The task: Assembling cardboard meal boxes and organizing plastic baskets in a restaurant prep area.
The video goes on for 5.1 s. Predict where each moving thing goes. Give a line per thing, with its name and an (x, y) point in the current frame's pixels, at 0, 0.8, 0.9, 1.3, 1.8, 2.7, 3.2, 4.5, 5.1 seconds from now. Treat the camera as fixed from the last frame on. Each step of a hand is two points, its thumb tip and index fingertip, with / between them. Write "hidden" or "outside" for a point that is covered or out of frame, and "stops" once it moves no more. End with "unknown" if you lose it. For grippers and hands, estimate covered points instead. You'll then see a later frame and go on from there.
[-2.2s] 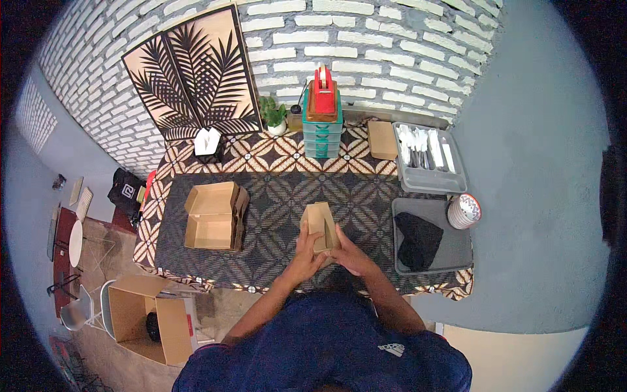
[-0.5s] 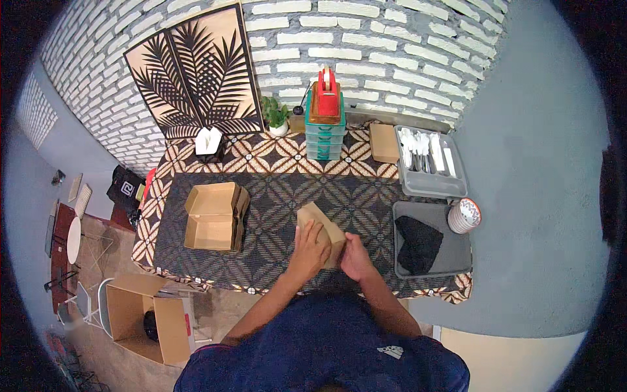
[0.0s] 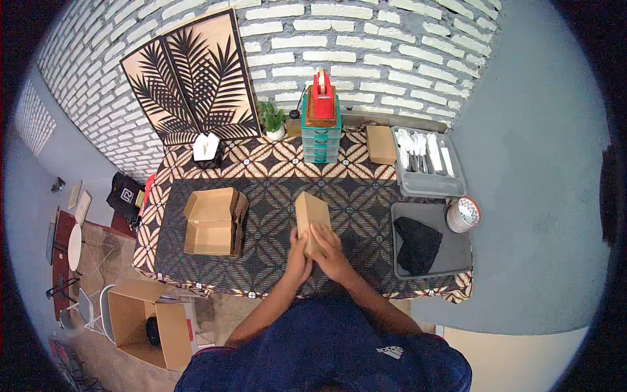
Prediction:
brown cardboard meal box: (312, 220) (350, 209) (355, 188) (357, 159) (356, 138) stops
brown cardboard meal box: (210, 221) (210, 221) (210, 221) (210, 221) (210, 221) (208, 219) (207, 220) (184, 203) (327, 243)
left hand: (301, 236)/(302, 226) (337, 218)/(326, 208) (347, 210)/(338, 191) (348, 187)/(350, 170) (354, 165)/(357, 152) (238, 237)/(239, 235) (222, 248)/(219, 248) (194, 229)/(192, 227) (331, 275)/(327, 262)
right hand: (315, 248)/(317, 227) (351, 225)/(365, 206) (356, 206)/(369, 189) (361, 187)/(368, 171) (367, 166)/(367, 156) (303, 245)/(303, 244) (239, 239)/(241, 234) (291, 247)/(289, 243) (349, 244)/(345, 241)

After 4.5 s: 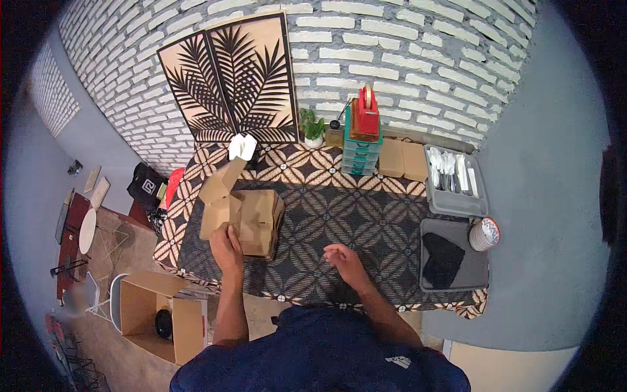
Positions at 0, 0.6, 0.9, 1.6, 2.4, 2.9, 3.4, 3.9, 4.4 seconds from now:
brown cardboard meal box: (221, 201) (359, 252) (349, 253) (349, 263) (352, 271) (360, 256) (360, 253) (365, 252) (367, 245)
left hand: (234, 229)/(231, 226) (362, 283)/(360, 270) (327, 238)/(324, 236) (324, 258)/(326, 248) (323, 270)/(323, 260) (333, 259)/(329, 244) (340, 257)/(338, 239) (354, 256)/(355, 232) (376, 247)/(388, 231)
right hand: (329, 253)/(325, 249) (380, 255)/(375, 251) (377, 250)/(372, 247) (378, 255)/(378, 243) (378, 291)/(374, 256) (377, 269)/(382, 247) (379, 269)/(382, 247) (381, 254)/(387, 239) (388, 248)/(388, 244)

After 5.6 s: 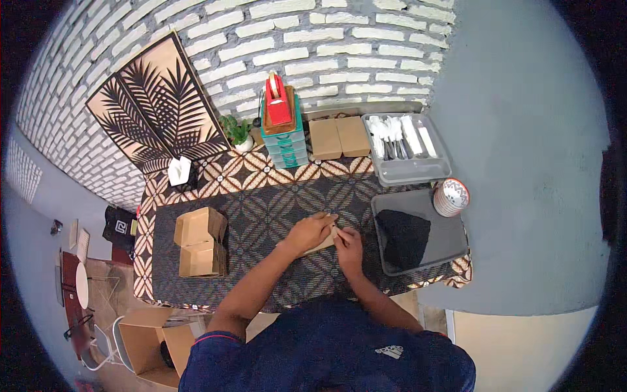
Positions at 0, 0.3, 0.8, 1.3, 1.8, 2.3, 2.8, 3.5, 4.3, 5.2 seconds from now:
brown cardboard meal box: (319, 242) (321, 243) (312, 253) (319, 228) (354, 141) (353, 126) stops
brown cardboard meal box: (195, 242) (195, 242) (195, 242) (195, 242) (195, 242) (195, 242) (195, 242) (206, 242) (249, 236) (315, 230)
left hand: (330, 228)/(334, 217) (331, 236)/(333, 218) (334, 273)/(337, 246) (297, 240)/(284, 220) (353, 166)/(345, 150) (348, 154)/(343, 134) (272, 226)/(269, 219) (186, 260)/(182, 258) (218, 275)/(217, 277) (281, 232)/(284, 227)
right hand: (336, 237)/(339, 228) (335, 237)/(337, 233) (338, 246)/(340, 232) (338, 247)/(347, 232) (363, 164)/(379, 155) (357, 148)/(367, 136) (343, 217)/(343, 216) (265, 260)/(268, 257) (281, 253)/(282, 241) (343, 221)/(344, 216)

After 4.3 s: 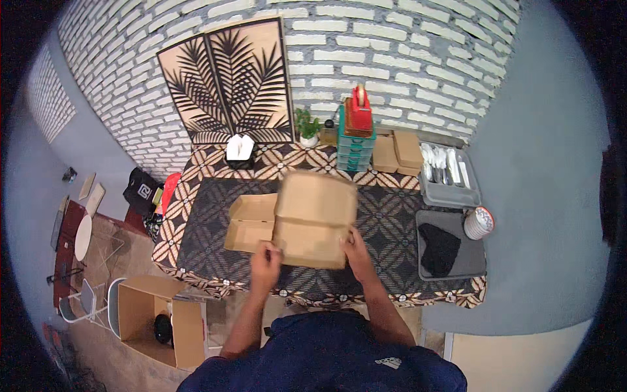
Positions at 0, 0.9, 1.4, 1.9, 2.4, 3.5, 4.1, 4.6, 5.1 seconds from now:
brown cardboard meal box: (315, 220) (364, 230) (358, 251) (362, 251) (362, 248) (366, 247) (365, 250) (362, 245) (363, 242)
left hand: (276, 250)/(273, 252) (334, 226)/(335, 222) (327, 248)/(334, 237) (335, 251)/(336, 255) (333, 250)/(335, 254) (337, 247)/(339, 255) (335, 253)/(337, 254) (331, 251)/(335, 254) (341, 251)/(338, 252)
right hand: (344, 239)/(342, 230) (390, 226)/(390, 223) (389, 247)/(385, 241) (383, 252)/(382, 253) (385, 252)/(380, 254) (389, 249)/(382, 254) (387, 253)/(382, 256) (385, 251)/(380, 252) (385, 251)/(378, 253)

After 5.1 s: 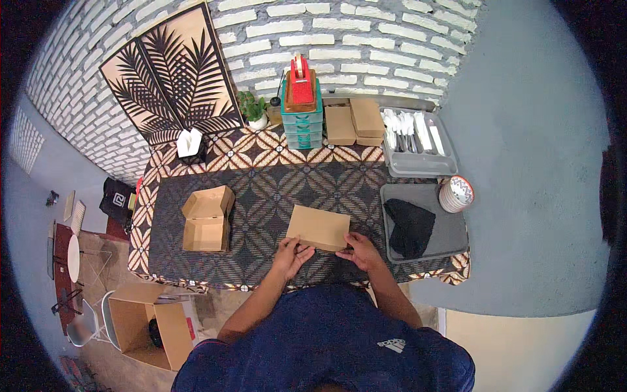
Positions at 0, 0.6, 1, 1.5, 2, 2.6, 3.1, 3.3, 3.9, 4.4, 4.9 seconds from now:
brown cardboard meal box: (318, 227) (320, 219) (320, 208) (342, 142) (339, 119) stops
brown cardboard meal box: (205, 218) (205, 218) (205, 218) (205, 218) (205, 218) (205, 218) (205, 218) (203, 218) (193, 217) (261, 212) (314, 227)
left hand: (298, 238)/(297, 239) (297, 227)/(283, 215) (304, 216)/(290, 202) (339, 162)/(322, 151) (332, 147)/(322, 140) (337, 140)/(329, 144) (287, 212)/(284, 210) (229, 242)/(221, 238) (204, 242)/(206, 241) (286, 261)/(286, 250) (284, 213)/(280, 210)
right hand: (347, 233)/(342, 235) (339, 238)/(347, 231) (336, 231)/(346, 218) (343, 172)/(348, 164) (342, 142)/(367, 141) (360, 143)/(377, 127) (352, 225)/(353, 223) (329, 242)/(330, 242) (253, 240)/(254, 238) (287, 225)/(290, 212) (339, 212)/(343, 209)

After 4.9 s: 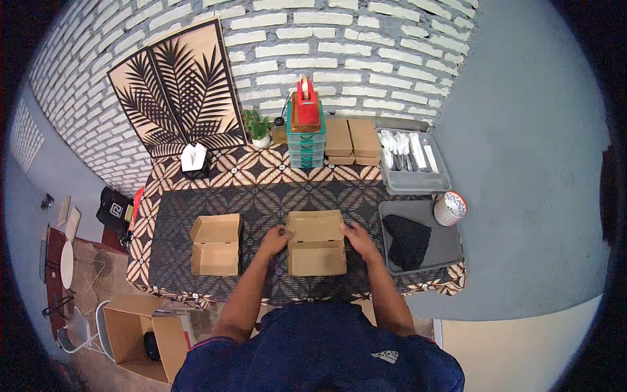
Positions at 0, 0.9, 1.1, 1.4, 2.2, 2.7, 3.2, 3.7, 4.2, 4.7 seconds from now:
brown cardboard meal box: (316, 242) (320, 257) (322, 253) (318, 250) (317, 246) (316, 243) (316, 244) (318, 250) (322, 248) (331, 228)
left hand: (288, 229)/(283, 226) (292, 263)/(292, 244) (296, 267)/(293, 243) (294, 258)/(286, 244) (296, 255)/(290, 237) (297, 246)/(289, 235) (297, 249)/(290, 239) (300, 256)/(293, 247) (309, 270)/(302, 251) (312, 240)/(316, 224)
right hand: (340, 228)/(344, 225) (346, 258)/(345, 240) (344, 254)/(345, 238) (342, 249)/(343, 238) (340, 245)/(342, 234) (342, 246)/(343, 234) (335, 244)/(350, 225) (335, 247)/(341, 235) (339, 260)/(344, 242) (347, 239)/(357, 225)

